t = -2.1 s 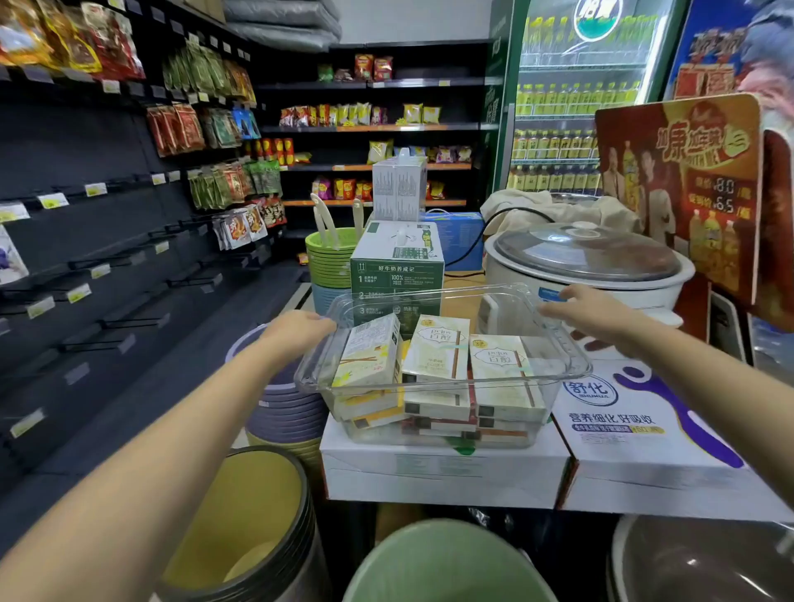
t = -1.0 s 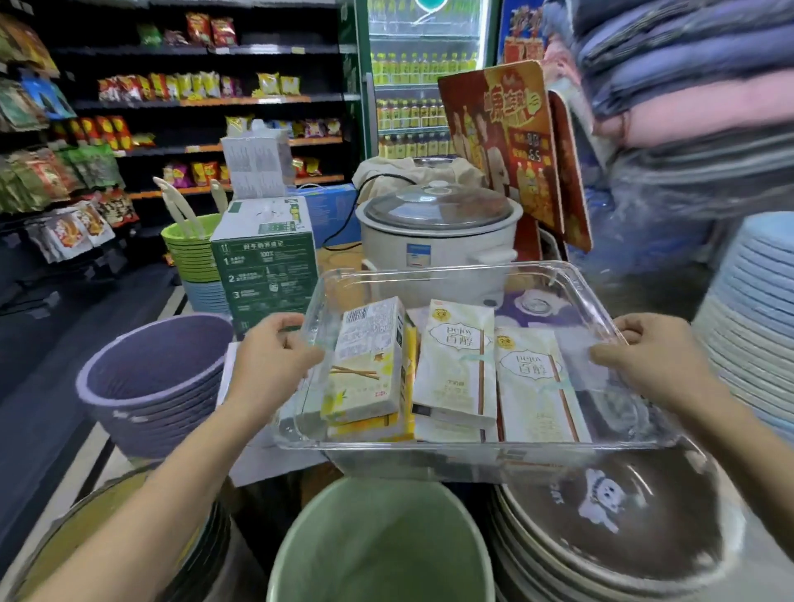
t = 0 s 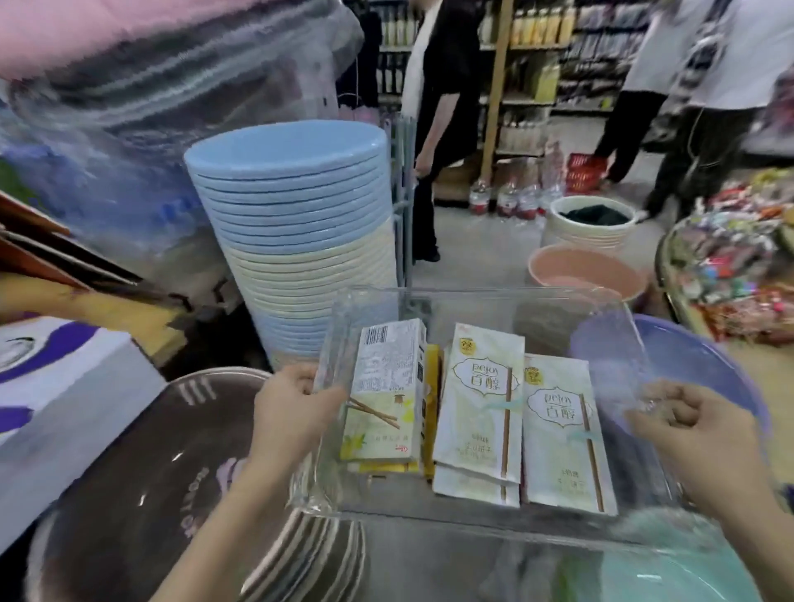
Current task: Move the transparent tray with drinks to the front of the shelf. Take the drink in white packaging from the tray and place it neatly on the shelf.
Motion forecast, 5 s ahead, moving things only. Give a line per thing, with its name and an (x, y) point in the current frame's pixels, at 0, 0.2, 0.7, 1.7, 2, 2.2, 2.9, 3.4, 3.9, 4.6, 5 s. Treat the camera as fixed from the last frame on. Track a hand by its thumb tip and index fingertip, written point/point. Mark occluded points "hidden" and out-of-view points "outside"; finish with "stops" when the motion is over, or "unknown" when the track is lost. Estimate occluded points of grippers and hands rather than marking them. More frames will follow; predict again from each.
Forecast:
clear plastic tray: (494, 416) (532, 379) (570, 300) (678, 239) (676, 232) (693, 241) outside outside outside outside outside
white Pejoy box: (481, 401) (523, 368) (565, 293) (678, 237) (680, 231) (696, 239) outside outside outside outside outside
white Pejoy box: (475, 488) (511, 434) (540, 311) (641, 222) (644, 212) (659, 218) (771, 259) outside outside outside outside
white Pejoy box: (562, 432) (593, 392) (610, 305) (699, 251) (691, 245) (704, 255) outside outside outside outside outside
white and yellow-green Pejoy tea box: (385, 391) (438, 351) (507, 268) (645, 204) (658, 194) (679, 198) outside outside outside outside outside
yellow Pejoy box: (429, 410) (479, 359) (530, 248) (655, 165) (667, 150) (692, 147) outside outside outside outside outside
left hand: (354, 382)/(348, 376) (409, 336)/(405, 332) (482, 264)/(481, 254) (625, 211)/(631, 199) (644, 205)/(650, 196) (666, 212)/(674, 203) (789, 252)/outside outside outside (776, 334)/(784, 328) (782, 334)/(789, 332)
right hand: (629, 412)/(644, 407) (660, 396)/(673, 388) (668, 331)/(677, 325) (741, 276)/(753, 274) (727, 268)/(738, 264) (738, 278)/(750, 276) outside outside outside outside outside

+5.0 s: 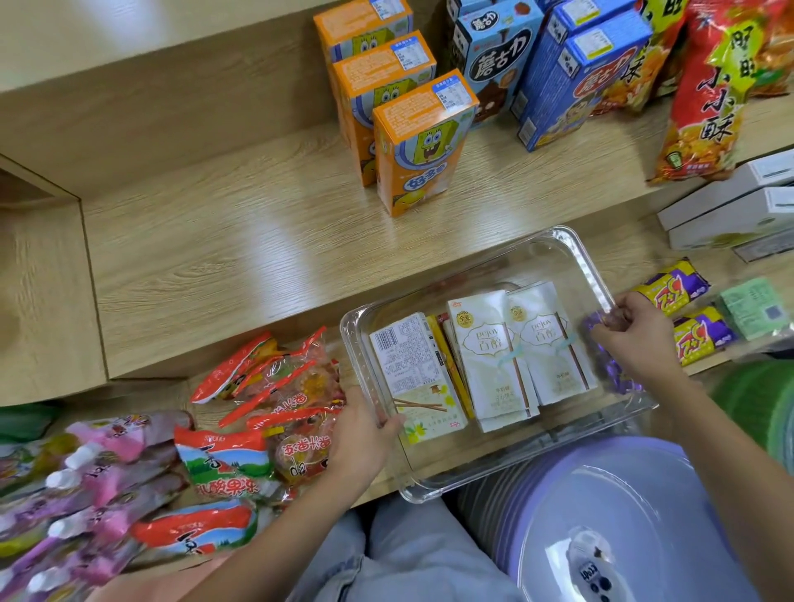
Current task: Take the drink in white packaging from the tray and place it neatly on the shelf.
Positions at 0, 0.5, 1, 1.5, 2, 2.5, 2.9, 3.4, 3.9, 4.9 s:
white Pejoy box: (488, 354) (486, 357) (486, 357) (481, 359) (519, 352) (488, 301) (254, 226) (69, 192) (64, 169) (81, 165)
white Pejoy box: (506, 420) (500, 427) (500, 427) (474, 403) (472, 365) (383, 329) (85, 281) outside outside (15, 102)
left hand: (402, 410)/(375, 393) (438, 399)/(417, 350) (466, 410)/(460, 371) (467, 407)/(465, 386) (483, 402)/(456, 347) (387, 377)/(363, 322) (140, 335)/(99, 285) (56, 273)/(20, 227) (80, 215)/(22, 158) (75, 216)/(26, 170)
right hand: (596, 328)/(603, 316) (517, 361)/(546, 332) (476, 387)/(518, 360) (485, 390)/(516, 358) (518, 393)/(509, 357) (485, 354)/(480, 306) (253, 288)/(267, 238) (79, 230)/(98, 195) (85, 206)/(85, 155) (104, 200)/(118, 156)

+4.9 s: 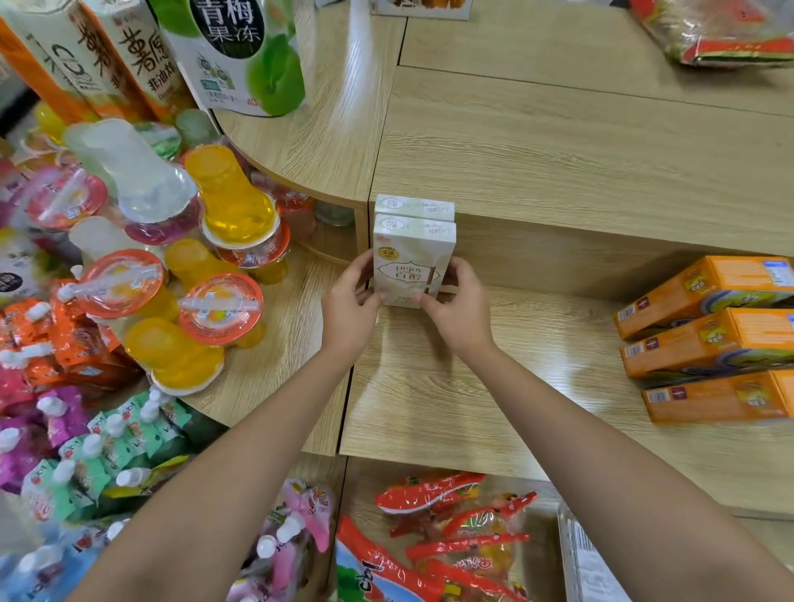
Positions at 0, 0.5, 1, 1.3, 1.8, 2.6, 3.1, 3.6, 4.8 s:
white Pejoy box: outside outside outside outside outside outside outside outside (590, 334)
white and yellow-green Pejoy tea box: (595, 568) (595, 568) (595, 568) (595, 568) (591, 577) (699, 592) (651, 565) (606, 550) (494, 290)
left hand: (386, 297)/(376, 250) (392, 303)/(364, 265) (593, 552)/(610, 532) outside/(647, 588) outside/(638, 586) outside/(694, 586) outside/(676, 590) (618, 580)/(619, 553) (475, 307)/(471, 277)
right hand: (412, 294)/(437, 262) (431, 300)/(465, 264) (702, 550)/(721, 554) outside outside outside outside outside (601, 365)/(623, 340)

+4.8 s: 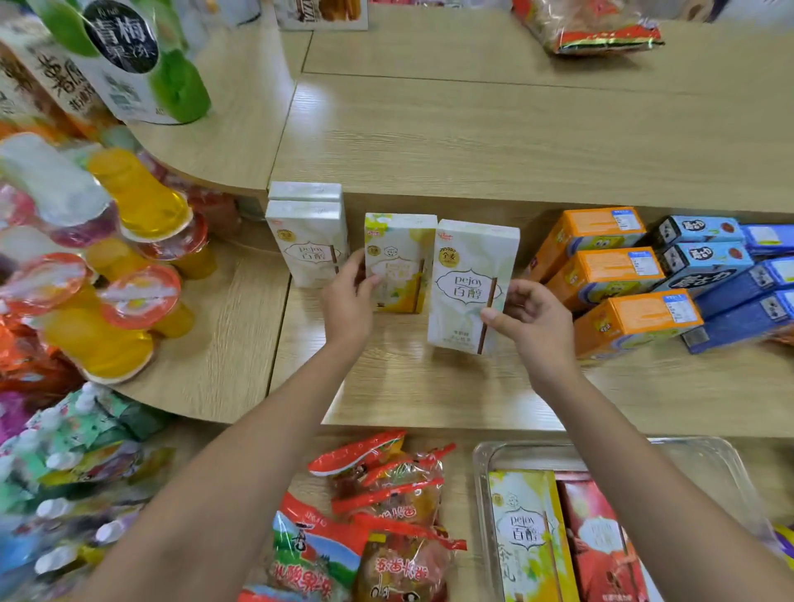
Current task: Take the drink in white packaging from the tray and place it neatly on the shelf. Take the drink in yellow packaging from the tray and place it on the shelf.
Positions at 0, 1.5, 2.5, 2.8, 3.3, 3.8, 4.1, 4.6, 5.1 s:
white Pejoy box: (470, 287) (373, 283) (315, 260) (315, 264) (308, 265) stops
white and yellow-green Pejoy tea box: (398, 262) (403, 235) stops
white and yellow-green Pejoy tea box: (531, 534) (531, 534) (531, 534) (531, 534) (531, 534) (531, 534) (531, 534) (521, 504) (522, 518)
left hand: (377, 276)/(373, 251) (354, 295)/(338, 263) (297, 278)/(282, 248) (300, 282)/(279, 255) (290, 293)/(269, 283) (488, 426)/(497, 407) (567, 539)/(569, 489) (539, 575)/(526, 500) (524, 577)/(525, 511)
right hand: (481, 312)/(497, 289) (386, 304)/(397, 277) (329, 281)/(349, 259) (336, 283)/(357, 263) (359, 300)/(373, 289) (548, 429)/(557, 416) (637, 536)/(638, 525) (550, 563)/(566, 541) (522, 567)/(556, 540)

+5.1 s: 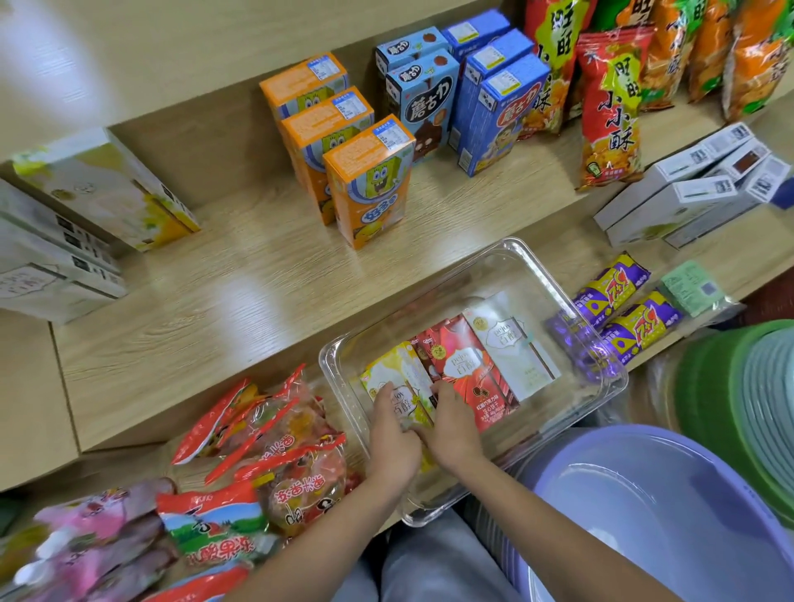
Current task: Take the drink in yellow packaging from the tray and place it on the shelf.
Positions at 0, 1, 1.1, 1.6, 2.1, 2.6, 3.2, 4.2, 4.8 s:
white and yellow-green Pejoy tea box: (399, 387) (470, 370) (478, 366) (479, 358) (347, 325) (161, 233) (143, 212) (138, 204) (140, 211)
yellow Pejoy box: (422, 379) (419, 396) (419, 395) (393, 382) (215, 374) (46, 383) (56, 379) (86, 375) (112, 363)
left hand: (403, 432)/(391, 381) (446, 415)/(418, 387) (447, 418)/(413, 389) (399, 401)/(382, 366) (238, 398)/(220, 360) (95, 407)/(70, 378) (104, 401)/(83, 371) (126, 397)/(103, 362) (143, 386)/(121, 355)
right hand: (406, 424)/(431, 388) (480, 382)/(490, 367) (487, 381)/(496, 367) (490, 371)/(492, 352) (357, 348)/(369, 317) (190, 258)/(190, 231) (164, 235)/(172, 208) (161, 228)/(179, 197) (157, 228)/(188, 196)

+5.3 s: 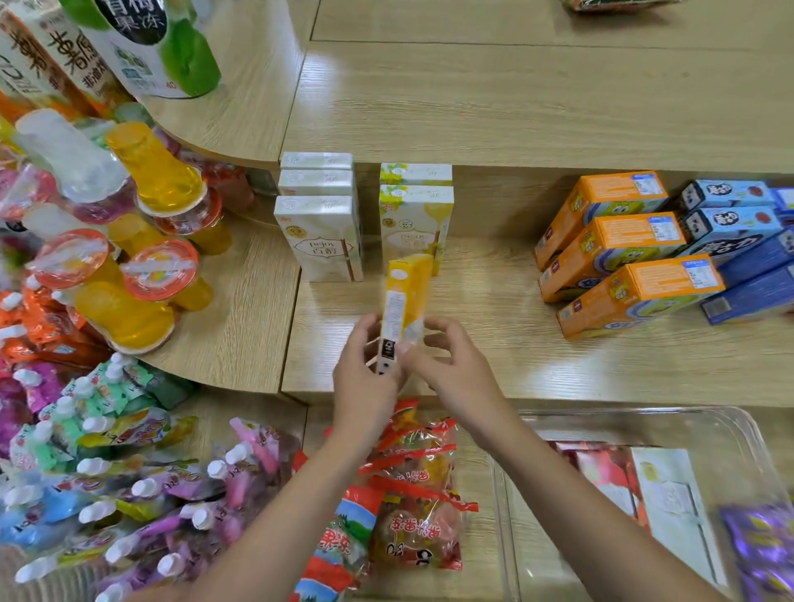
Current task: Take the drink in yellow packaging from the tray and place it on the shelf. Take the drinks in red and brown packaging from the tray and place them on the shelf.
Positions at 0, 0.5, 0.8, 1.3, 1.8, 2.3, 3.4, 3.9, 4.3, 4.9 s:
clear plastic tray: (639, 506) (639, 506) (639, 506) (639, 506) (638, 510) (623, 512) (604, 527) (591, 521) stops
yellow Pejoy box: (403, 313) (487, 324) (521, 278) (486, 203) (482, 208) (482, 206) (487, 215) stops
red Pejoy box: (608, 484) (608, 484) (608, 484) (608, 484) (608, 484) (608, 484) (608, 484) (608, 484) (589, 508) (582, 506)
left hand: (414, 351)/(398, 311) (493, 381)/(479, 328) (496, 427)/(510, 398) (506, 478)/(500, 440) (498, 488)/(501, 453) (477, 484)/(482, 451) (481, 486)/(480, 453) (568, 506)/(566, 480) (575, 518)/(550, 481) (575, 519)/(553, 491)
right hand: (399, 343)/(419, 318) (478, 343)/(479, 327) (524, 300)/(523, 274) (504, 226)/(507, 196) (499, 227)/(508, 202) (500, 221)/(510, 201) (500, 269)/(521, 246) (637, 434)/(632, 423) (613, 502)/(635, 487) (603, 511)/(645, 491)

